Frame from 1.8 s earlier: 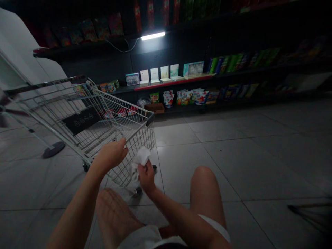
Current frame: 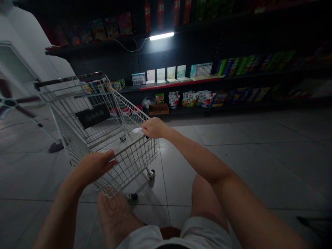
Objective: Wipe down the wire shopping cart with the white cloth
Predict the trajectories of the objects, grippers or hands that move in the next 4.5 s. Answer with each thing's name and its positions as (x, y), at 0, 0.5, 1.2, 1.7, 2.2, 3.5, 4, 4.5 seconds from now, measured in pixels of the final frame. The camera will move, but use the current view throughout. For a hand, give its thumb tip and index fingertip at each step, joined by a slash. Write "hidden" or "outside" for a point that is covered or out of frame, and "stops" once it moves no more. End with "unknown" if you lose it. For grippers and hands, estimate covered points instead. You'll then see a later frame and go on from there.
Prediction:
wire shopping cart: (104, 133) (108, 133) (112, 130) (111, 129) (117, 129) stops
white cloth: (138, 131) (148, 123) (149, 138) (138, 127) (149, 140) (151, 165) (146, 179) (158, 166)
left hand: (115, 162)/(109, 163) (138, 143)/(134, 139) (139, 143)/(131, 145) (134, 151)/(126, 152) (144, 152)/(133, 154) (149, 148)/(137, 153) stops
right hand: (143, 130)/(144, 132) (152, 127)/(147, 124) (150, 143)/(148, 137) (144, 126)/(140, 127) (150, 151)/(148, 143) (152, 165)/(151, 164) (149, 176)/(149, 174) (156, 162)/(155, 162)

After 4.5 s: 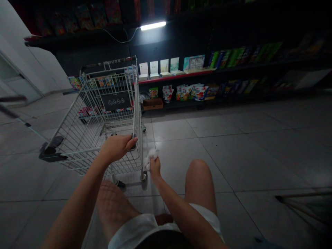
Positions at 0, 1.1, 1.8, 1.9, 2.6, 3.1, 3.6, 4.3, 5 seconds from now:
wire shopping cart: (105, 124) (105, 122) (105, 122) (104, 123) (104, 125) (109, 123) (115, 122) (123, 123) (132, 119)
white cloth: (151, 158) (140, 140) (143, 123) (124, 125) (118, 127) (127, 145) (124, 147) (121, 149) (133, 153)
left hand: (137, 139)/(128, 146) (136, 145)/(125, 149) (136, 147)/(125, 149) (136, 147)/(125, 148) (126, 157)/(115, 160) (118, 169)/(108, 172) (113, 170)/(105, 171) (109, 168)/(102, 168) (123, 159)/(116, 155)
right hand: (148, 155)/(148, 155) (139, 145)/(139, 144) (141, 130)/(139, 128) (133, 126)/(131, 125) (123, 123)/(124, 126) (116, 149)/(117, 152) unknown

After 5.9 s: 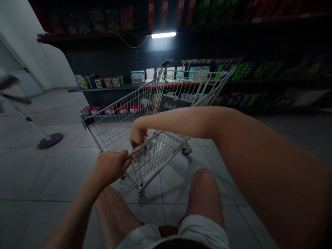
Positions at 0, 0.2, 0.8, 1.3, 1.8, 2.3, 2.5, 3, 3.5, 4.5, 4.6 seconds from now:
wire shopping cart: (150, 126) (150, 125) (153, 126) (154, 125) (154, 127) (156, 129) (156, 129) (157, 128) (157, 127) (162, 127) (162, 129)
white cloth: (143, 149) (141, 150) (144, 140) (147, 138) (149, 144) (131, 134) (135, 146) (139, 140) (144, 136) (149, 149) (146, 159)
left hand: (131, 158)/(123, 160) (129, 157)/(120, 160) (121, 155)/(112, 160) (138, 152)/(132, 149) (136, 147)/(127, 154) (130, 146)/(124, 150) (121, 150)/(116, 153) (119, 150)/(112, 156) (119, 152)/(110, 158) (143, 138)/(136, 144) (141, 137)/(133, 144)
right hand: (122, 133)/(131, 132) (125, 134)/(133, 133) (144, 142)/(142, 143) (132, 122)/(136, 125) (130, 120)/(134, 119) (141, 133)/(131, 139) (146, 140)/(137, 143) (146, 143)/(137, 145) (149, 138)/(145, 140) (153, 153)/(148, 151) (150, 161)/(146, 160)

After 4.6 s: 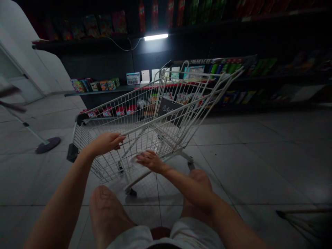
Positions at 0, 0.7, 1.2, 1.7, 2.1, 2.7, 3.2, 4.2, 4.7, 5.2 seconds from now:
wire shopping cart: (146, 129) (141, 129) (141, 129) (139, 128) (138, 126) (136, 128) (132, 126) (134, 130) (136, 130) (138, 129)
white cloth: (136, 160) (121, 161) (121, 159) (130, 125) (134, 125) (138, 125) (135, 134) (141, 142) (135, 127) (190, 103)
left hand: (125, 137)/(119, 144) (116, 135)/(113, 142) (116, 136)/(113, 142) (117, 136)/(113, 143) (116, 138)/(111, 145) (115, 139)/(109, 146) (113, 141)/(107, 148) (112, 144)/(105, 151) (110, 145)/(104, 152) (113, 144)/(109, 143)
right hand: (140, 161)/(136, 161) (127, 163)/(123, 163) (127, 160)/(124, 160) (132, 128)/(134, 129) (133, 126)/(136, 124) (135, 125)/(129, 129) (130, 137)/(126, 138) (124, 127)/(126, 124) (143, 127)/(135, 127) (194, 109)/(188, 104)

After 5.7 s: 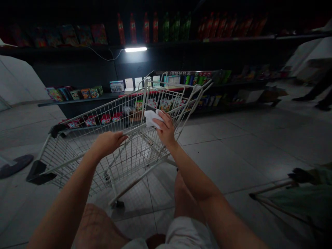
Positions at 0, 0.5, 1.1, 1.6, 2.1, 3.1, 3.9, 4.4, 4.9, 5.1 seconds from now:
wire shopping cart: (127, 137) (128, 135) (126, 134) (126, 133) (126, 134) (126, 133) (125, 134) (121, 135) (113, 137) (109, 138)
white cloth: (153, 119) (139, 144) (135, 141) (132, 138) (136, 168) (154, 121) (159, 123) (162, 124) (166, 110) (150, 142)
left hand: (127, 138)/(119, 142) (122, 136)/(115, 141) (118, 136)/(112, 141) (117, 134)/(112, 142) (117, 133)/(110, 143) (116, 135)/(110, 142) (114, 135)/(107, 144) (108, 139)/(101, 147) (102, 137)/(95, 144) (136, 126)/(129, 125)
right hand: (156, 126)/(149, 122) (143, 148)/(136, 147) unknown

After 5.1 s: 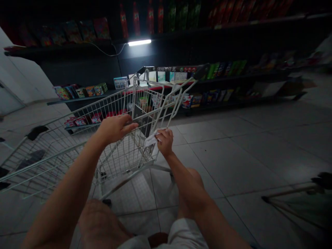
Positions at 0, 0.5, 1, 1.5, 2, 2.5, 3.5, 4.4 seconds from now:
wire shopping cart: (108, 137) (104, 138) (102, 139) (102, 139) (98, 142) (95, 140) (96, 140) (76, 147)
white cloth: (153, 140) (165, 108) (155, 119) (143, 166) (134, 167) (156, 99) (205, 60) (138, 122)
left hand: (136, 125)/(129, 124) (147, 123)/(139, 121) (142, 126)/(135, 123) (141, 127)/(135, 123) (139, 125)/(133, 124) (134, 127)/(129, 125) (131, 131)/(127, 129) (103, 135)/(101, 142)
right hand: (159, 136)/(156, 137) (153, 112)/(153, 109) (155, 125)/(152, 117) (146, 172)/(139, 167) (139, 165)/(133, 163) (154, 102)/(155, 102) (210, 56)/(202, 55) (147, 118)/(149, 109)

